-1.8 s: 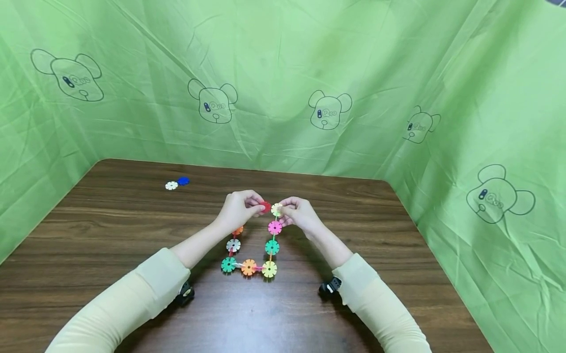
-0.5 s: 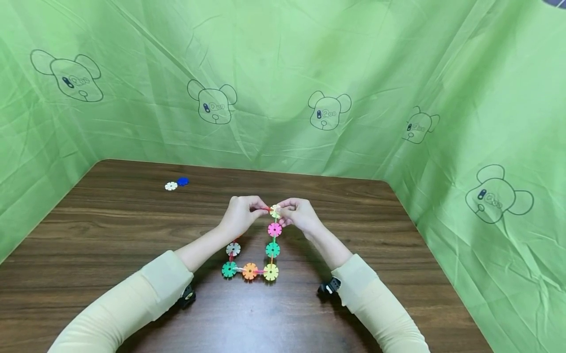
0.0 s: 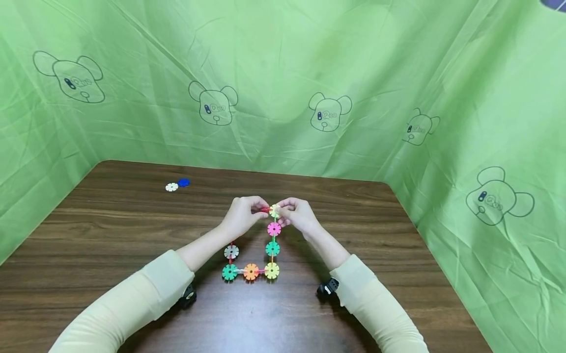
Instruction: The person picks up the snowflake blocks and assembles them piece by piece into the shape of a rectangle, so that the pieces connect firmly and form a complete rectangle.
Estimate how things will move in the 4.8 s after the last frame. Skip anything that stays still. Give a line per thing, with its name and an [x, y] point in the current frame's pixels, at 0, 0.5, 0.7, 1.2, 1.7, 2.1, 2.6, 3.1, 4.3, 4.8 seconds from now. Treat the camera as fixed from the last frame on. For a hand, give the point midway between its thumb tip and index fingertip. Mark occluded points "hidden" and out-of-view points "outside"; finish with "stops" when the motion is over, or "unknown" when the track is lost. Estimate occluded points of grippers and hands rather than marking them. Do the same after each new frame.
white snowflake block: [172, 187] [172, 187] [172, 187] [172, 187] [171, 187] [176, 194] [174, 201] [185, 197] [242, 207] [256, 210]
left hand: [266, 212] [235, 196] [218, 191] [185, 187] [172, 189] [174, 192] [176, 200] [186, 196] [240, 204] [252, 208]

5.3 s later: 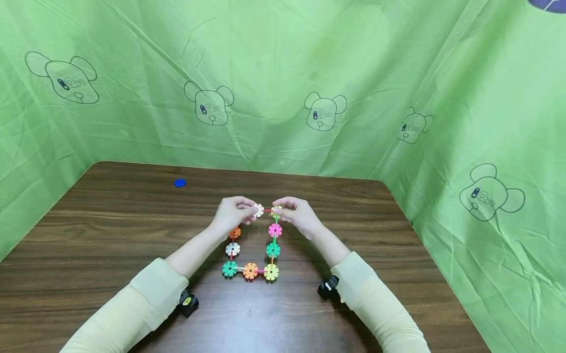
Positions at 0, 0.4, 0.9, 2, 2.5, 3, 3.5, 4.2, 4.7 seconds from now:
left hand: [255, 208] [258, 209] [257, 209] [260, 218] [258, 216] [255, 214] stops

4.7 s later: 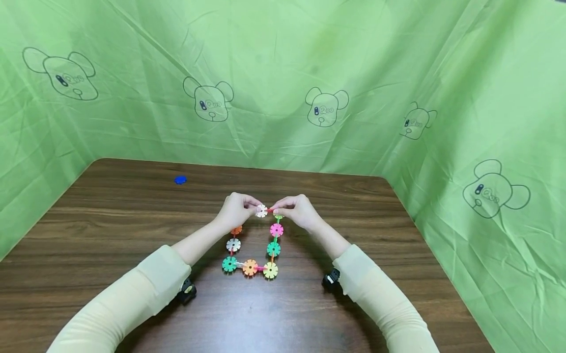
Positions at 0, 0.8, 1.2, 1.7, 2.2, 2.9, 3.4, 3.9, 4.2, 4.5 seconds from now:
blue snowflake block: [180, 179] [180, 179] [180, 179] [180, 179] [182, 181] [186, 197] [199, 199] [229, 198] [240, 202] [248, 207]
left hand: [258, 208] [252, 207] [225, 192] [192, 183] [184, 185] [188, 197] [197, 199] [226, 198] [235, 203] [243, 209]

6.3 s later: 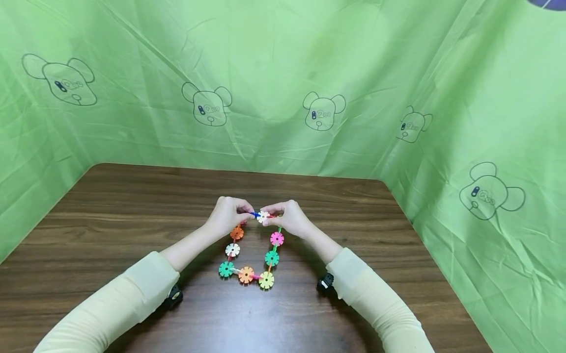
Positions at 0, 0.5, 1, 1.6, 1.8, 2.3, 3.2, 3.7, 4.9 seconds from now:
multicolored snowflake block frame: [254, 246] [255, 245] [254, 247] [254, 249] [255, 249] [254, 249] [256, 249] [256, 245] [265, 230]
white snowflake block: [263, 217] [266, 213] [264, 215] [265, 219] [263, 220] [262, 220] [263, 219] [262, 217] [284, 207]
blue snowflake block: [255, 215] [257, 210] [255, 212] [255, 214] [254, 215] [252, 216] [253, 216] [254, 211] [277, 201]
left hand: [252, 216] [242, 211] [239, 214] [239, 209] [240, 208] [240, 210] [242, 211] [244, 206] [230, 237]
right hand: [259, 218] [261, 215] [258, 217] [258, 214] [257, 216] [256, 216] [253, 218] [253, 215] [276, 204]

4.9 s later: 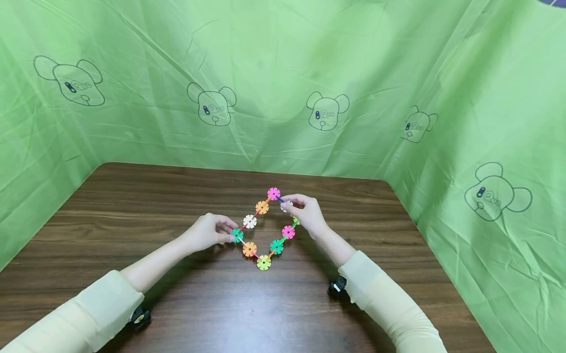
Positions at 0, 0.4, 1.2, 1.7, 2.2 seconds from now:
multicolored snowflake block frame: [268, 229] [265, 227] [257, 220] stops
white snowflake block: [287, 206] [287, 210] [282, 218] stops
left hand: [233, 236] [230, 225] [229, 200] [231, 206] [228, 207]
right hand: [280, 203] [284, 207] [282, 216] stops

